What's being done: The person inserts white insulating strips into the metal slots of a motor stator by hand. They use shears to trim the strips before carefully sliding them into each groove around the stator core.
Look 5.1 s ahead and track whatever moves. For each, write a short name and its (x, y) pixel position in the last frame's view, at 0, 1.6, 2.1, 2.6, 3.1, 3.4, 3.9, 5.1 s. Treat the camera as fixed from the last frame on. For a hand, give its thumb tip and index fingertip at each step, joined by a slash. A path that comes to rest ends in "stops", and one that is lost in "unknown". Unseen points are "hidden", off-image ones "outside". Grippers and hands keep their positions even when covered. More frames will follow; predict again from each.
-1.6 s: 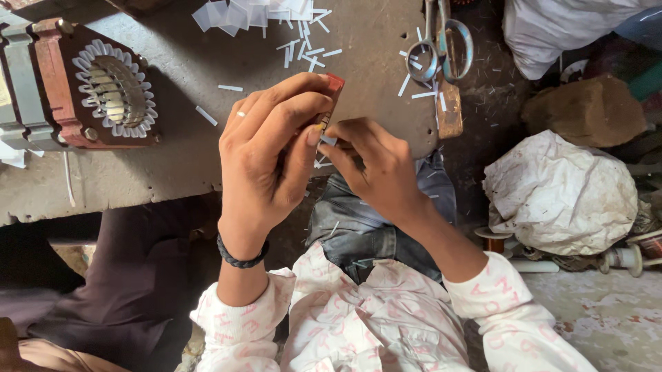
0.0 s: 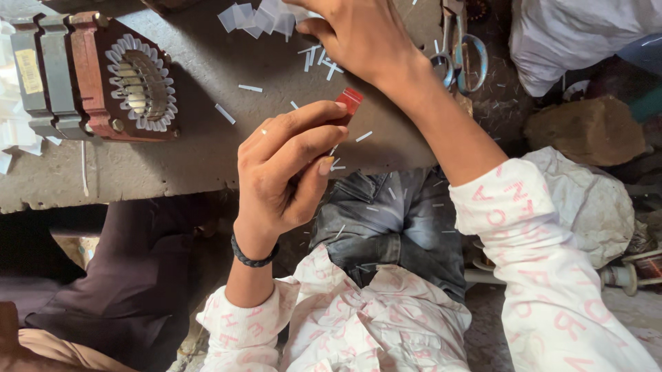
red stator core: (336, 122) (349, 112) (350, 110) (354, 107) (352, 108) (344, 114) (345, 106) (346, 100)
bunch of white insulation squares: (302, 12) (347, 64) (398, 60) stops
white insulation piece: hidden hidden hidden hidden hidden hidden (411, 41) (398, 192)
left hand: (329, 153)/(339, 134) (349, 122)/(361, 110) (348, 126)/(361, 114) (350, 127)/(363, 114) (348, 126)/(360, 115) (349, 109)/(360, 96) (369, 53)/(369, 52) (390, 199)/(389, 189)
right hand: (301, 29)/outside (341, 47)/(347, 38) unknown

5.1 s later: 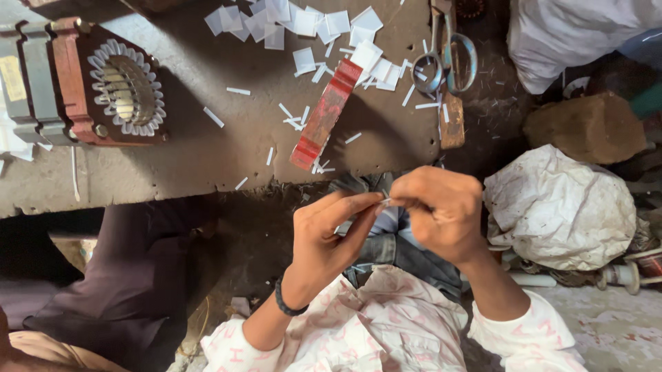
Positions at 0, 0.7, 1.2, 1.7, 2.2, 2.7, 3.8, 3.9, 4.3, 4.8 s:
red stator core: (326, 115) (326, 115) (320, 129) (318, 130) (322, 131) (334, 123) (328, 124) stops
white insulation piece: (386, 202) (389, 178) (334, 151) (332, 146) hidden hidden hidden hidden hidden hidden
white insulation piece: hidden hidden hidden hidden hidden (373, 58) (392, 194) (391, 197) (375, 198) (361, 202)
left hand: (377, 209)/(376, 199) (303, 157)/(281, 136) (301, 154)/(308, 159) (304, 158)/(310, 156) (310, 159)/(314, 155) (325, 137)/(328, 141) (384, 207)/(380, 193) (382, 203)/(378, 195) (372, 203)/(370, 195) (349, 205)/(350, 200)
right hand: (404, 194)/(398, 192) (396, 175)/(398, 169) (345, 151)/(348, 144) (339, 152)/(343, 140) (330, 128)/(361, 110) (370, 58)/(373, 38) (394, 189)/(404, 168) (394, 192)/(407, 175) (389, 191)/(390, 189) (382, 193)/(373, 188)

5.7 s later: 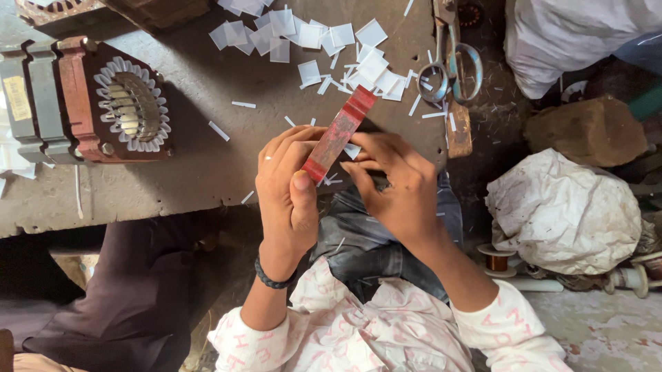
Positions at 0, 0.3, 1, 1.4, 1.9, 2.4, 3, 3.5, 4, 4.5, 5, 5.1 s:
red stator core: (338, 134) (336, 135) (337, 136) (333, 140) (333, 140) (333, 140) (333, 140) (333, 140) (333, 140) (333, 135) (355, 107) (354, 108)
white insulation piece: hidden hidden hidden hidden (295, 149) (281, 188) (363, 219) (368, 227) (353, 236) (361, 149) (356, 128) hidden
left hand: (305, 172)/(326, 147) (303, 174)/(327, 143) (298, 179)/(318, 126) (285, 133)/(293, 92) (300, 171)/(291, 146) (274, 201)/(273, 197) (365, 231)/(357, 219) (360, 232)/(359, 227) (347, 237)/(347, 238) (308, 178)/(309, 152) (347, 149)/(330, 122) (347, 147)/(336, 111)
right hand: (351, 160)/(356, 138) (361, 152)/(364, 145) (346, 132)/(375, 118) (354, 136)/(383, 128) (389, 139)/(401, 130) (388, 169)/(396, 162) (378, 216)/(373, 207) (388, 220)/(379, 219) (375, 232)/(360, 228) (373, 151)/(379, 146) (364, 133)/(368, 124) (361, 137)/(365, 125)

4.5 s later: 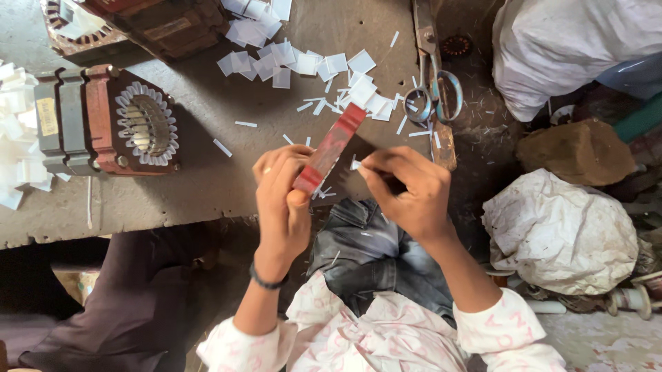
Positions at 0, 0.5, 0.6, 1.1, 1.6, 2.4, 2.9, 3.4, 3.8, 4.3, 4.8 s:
red stator core: (329, 150) (349, 124) (348, 125) (346, 128) (333, 157) (323, 165) (323, 165) (323, 165) (323, 165) (338, 136) (350, 121)
white insulation piece: (356, 163) (351, 145) hidden hidden hidden hidden hidden hidden hidden hidden hidden
white insulation piece: hidden hidden hidden hidden hidden (259, 153) (294, 226) (354, 235) (349, 250) (354, 151) (361, 143)
left hand: (305, 187)/(307, 165) (340, 161)/(326, 138) (340, 159)/(332, 128) (336, 165)/(336, 129) (309, 196)/(319, 155) (281, 183)/(264, 161) (289, 232)/(281, 228) (348, 241)/(346, 233) (340, 248)/(344, 249) (323, 179)/(317, 159) (356, 145)/(339, 117)
right hand: (367, 165)/(372, 161) (359, 149)/(362, 140) (355, 153)/(359, 141) (352, 145)/(376, 131) (355, 141)/(380, 127) (377, 122)/(388, 121) (369, 184)/(374, 171) (370, 231)/(366, 228) (359, 245)/(350, 234) (364, 152)/(369, 146) (360, 147)/(364, 132)

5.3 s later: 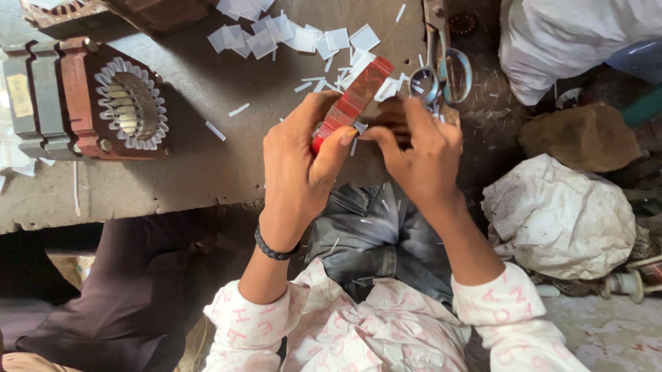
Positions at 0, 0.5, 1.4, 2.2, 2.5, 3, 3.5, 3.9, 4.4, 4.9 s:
red stator core: (352, 104) (334, 133) (332, 150) (317, 149) (317, 149) (317, 149) (317, 149) (317, 149) (318, 121) (326, 125)
white insulation piece: (364, 39) (364, 39) (385, 30) (397, 41) (387, 207) (372, 211) (361, 231) (361, 179) (339, 149) (341, 152)
left hand: (359, 126)/(340, 99) (315, 176)/(330, 117) (307, 198)/(323, 130) (327, 250)/(349, 222) (386, 219)/(383, 197) (364, 220)/(363, 206) (350, 231)/(356, 228) (276, 211)/(246, 152) (284, 143)/(288, 106) (294, 151)/(296, 115)
right hand: (362, 119)/(378, 98) (340, 119)/(377, 103) (389, 40)/(380, 26) (406, 45)/(412, 47) (404, 196)/(403, 195) (381, 203)/(384, 197) (373, 229)/(364, 216) (371, 177)/(374, 170) (354, 148)/(354, 140) (349, 156)/(357, 143)

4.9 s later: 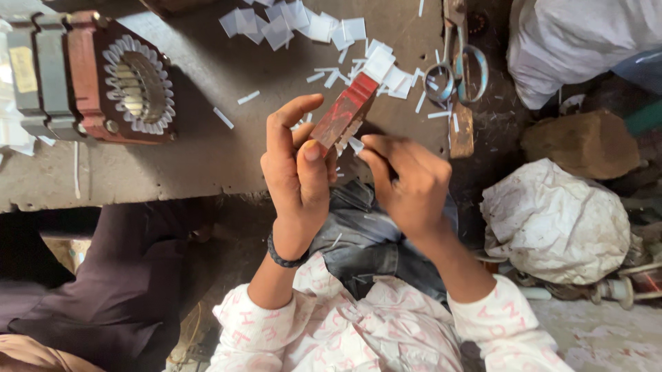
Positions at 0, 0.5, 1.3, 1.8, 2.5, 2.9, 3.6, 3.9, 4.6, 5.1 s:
red stator core: (342, 116) (348, 130) (333, 139) (331, 139) (331, 139) (331, 139) (331, 139) (344, 117) (347, 119) (349, 126)
white insulation piece: hidden hidden (390, 74) (357, 47) (395, 188) (393, 203) (391, 193) (382, 160) (354, 144) hidden
left hand: (312, 140)/(313, 104) (317, 163)/(320, 115) (301, 179)/(282, 95) (275, 253)/(249, 209) (391, 207)/(384, 182) (383, 210)/(384, 201) (275, 203)/(286, 179) (324, 122)/(323, 151) (336, 112)/(333, 147) (340, 124)/(335, 147)
right hand: (362, 149)/(371, 136) (350, 126)/(385, 110) (382, 82)/(395, 67) (353, 50)/(377, 35) (401, 180)/(404, 163) (411, 195)/(405, 192) (399, 193)/(403, 183) (388, 163)/(395, 154) (356, 149)/(362, 138) (349, 129)/(391, 111)

